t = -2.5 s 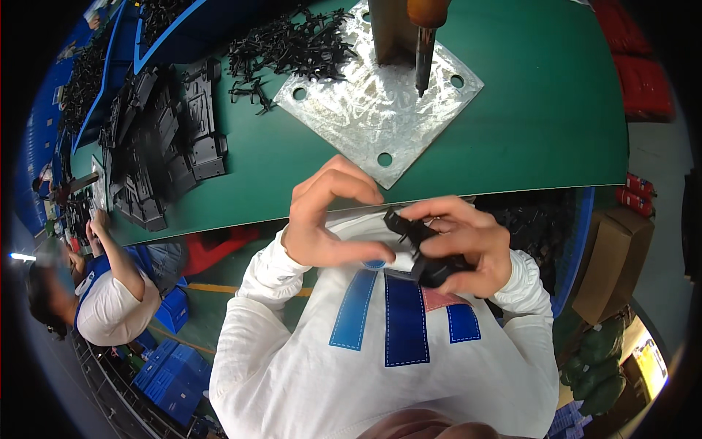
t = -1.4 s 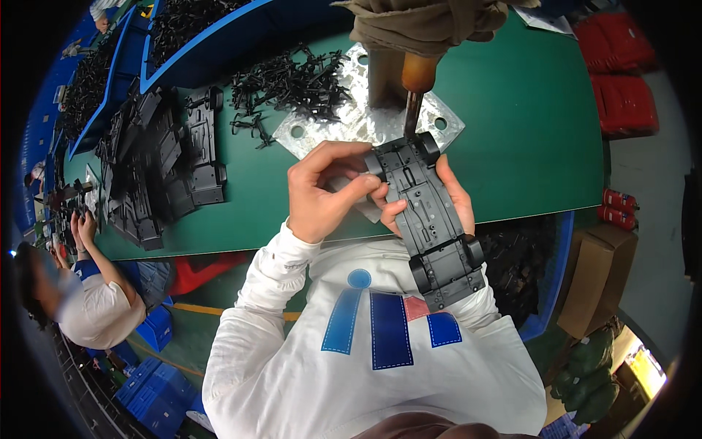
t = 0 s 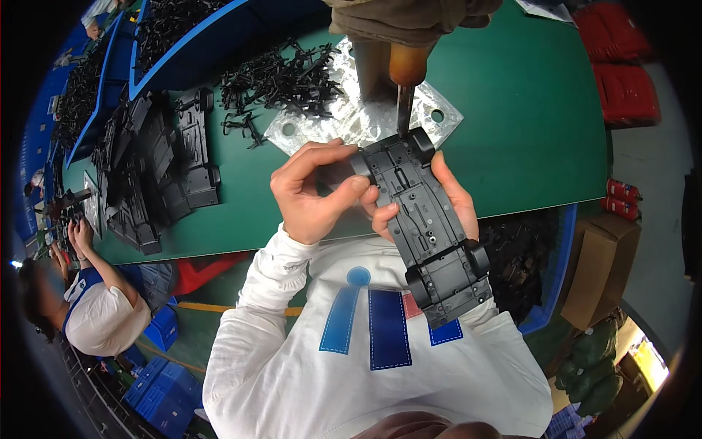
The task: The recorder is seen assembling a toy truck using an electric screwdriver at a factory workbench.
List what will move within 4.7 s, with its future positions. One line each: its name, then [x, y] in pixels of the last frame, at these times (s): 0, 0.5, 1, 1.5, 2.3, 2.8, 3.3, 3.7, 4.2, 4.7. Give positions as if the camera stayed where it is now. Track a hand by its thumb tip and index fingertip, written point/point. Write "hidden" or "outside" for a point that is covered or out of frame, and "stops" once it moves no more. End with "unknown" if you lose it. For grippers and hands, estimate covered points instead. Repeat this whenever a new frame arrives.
left hand: [357, 179]/[349, 150] [357, 179]/[348, 150] [355, 178]/[349, 150] [354, 179]/[346, 150] [354, 178]/[347, 151] [353, 177]/[346, 149] [354, 176]/[346, 150] [354, 179]/[348, 151] [356, 177]/[347, 150] [370, 177]/[365, 145]

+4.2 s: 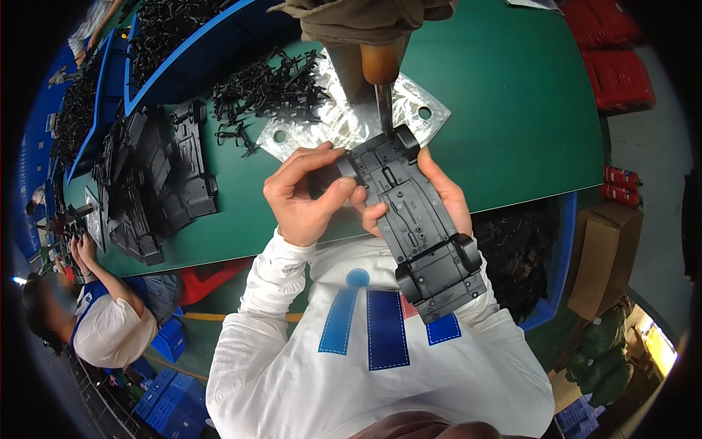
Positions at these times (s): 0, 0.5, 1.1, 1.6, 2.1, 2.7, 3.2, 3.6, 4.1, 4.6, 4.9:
black plastic toy truck chassis: [410, 215] [425, 211] [434, 210] stops
left hand: [347, 178]/[337, 153] [361, 178]/[354, 147] [379, 170]/[369, 144] [374, 165]/[364, 139] stops
right hand: [422, 148]/[364, 155] [436, 146]/[389, 147] [459, 145]/[409, 142] [455, 139]/[403, 138] [454, 139]/[403, 136] unknown

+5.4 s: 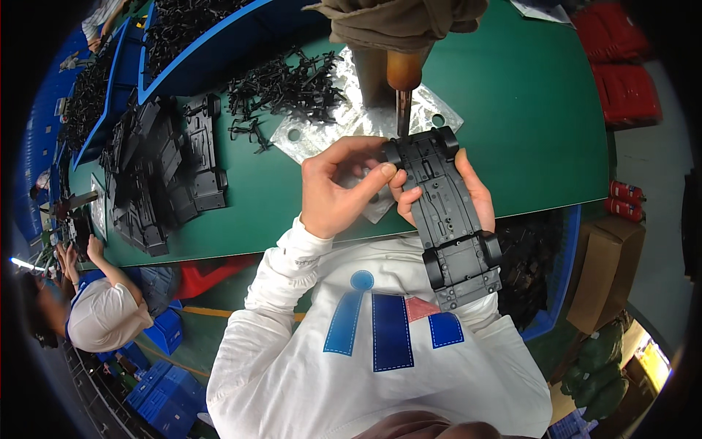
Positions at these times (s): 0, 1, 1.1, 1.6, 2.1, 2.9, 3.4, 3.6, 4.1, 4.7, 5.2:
black plastic toy truck chassis: [442, 211] [435, 232] [434, 234] [435, 237] [431, 225] [428, 210] [422, 201] [421, 198] [414, 197] stops
left hand: [387, 168]/[379, 142] [384, 194]/[378, 165] [383, 196]/[377, 166] [385, 201]/[381, 169] [374, 190]/[371, 156] [380, 180]/[374, 149] [374, 170]/[363, 139] [365, 169]/[360, 138] [362, 162]/[356, 132] [356, 158]/[352, 128] [356, 158]/[353, 132]
right hand: [462, 148]/[411, 145] [459, 172]/[403, 170] [459, 174]/[402, 172] [461, 178]/[406, 178] [449, 167]/[400, 166] [451, 162]/[399, 160] [453, 171]/[401, 162] [452, 168]/[399, 158] [447, 166]/[401, 148] [444, 164]/[385, 161] [444, 165]/[387, 163]

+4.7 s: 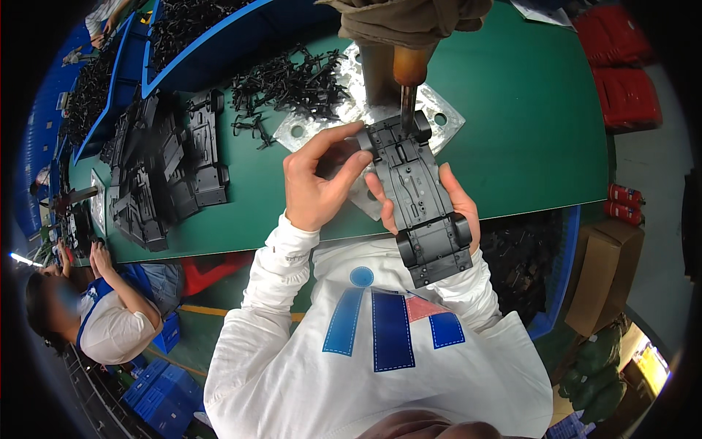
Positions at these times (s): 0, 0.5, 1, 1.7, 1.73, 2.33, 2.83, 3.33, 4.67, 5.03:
right hand: [447, 162]/[388, 158] [447, 164]/[390, 161] [449, 164]/[390, 159] [439, 161]/[394, 149] [438, 161]/[393, 149] stops

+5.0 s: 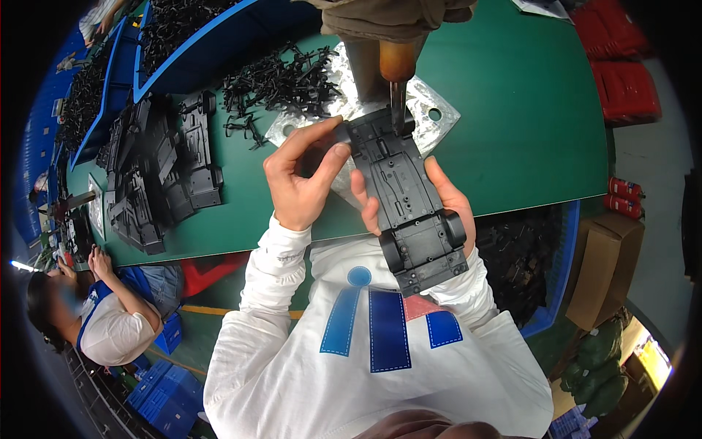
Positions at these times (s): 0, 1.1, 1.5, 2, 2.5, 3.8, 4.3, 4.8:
black plastic toy truck chassis: [401, 194] [401, 193] [403, 192] [428, 185] [435, 184] stops
left hand: [342, 149]/[335, 123] [341, 148]/[334, 122] [347, 150]/[340, 123] [373, 153]/[362, 116] [382, 148]/[368, 110] unknown
right hand: [427, 158]/[379, 147] [428, 158]/[379, 148] [430, 158]/[381, 150] [453, 152]/[410, 139] [461, 150]/[416, 136] [462, 151]/[413, 139] stops

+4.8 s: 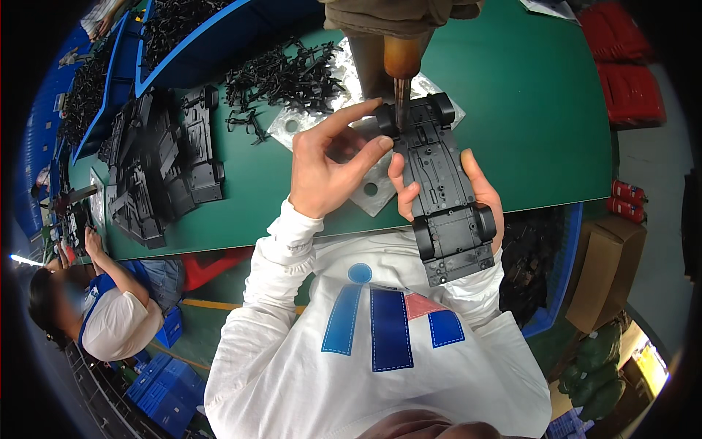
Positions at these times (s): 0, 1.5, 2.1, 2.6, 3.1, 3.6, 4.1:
black plastic toy truck chassis: [439, 181] [440, 180] [440, 181] [439, 182] [434, 212] [420, 231] [404, 233]
right hand: [468, 149]/[415, 137] [468, 148]/[422, 132] [467, 149]/[422, 133] [467, 148]/[421, 133] [460, 186]/[416, 180] [440, 253]/[419, 210] [429, 265]/[409, 227]

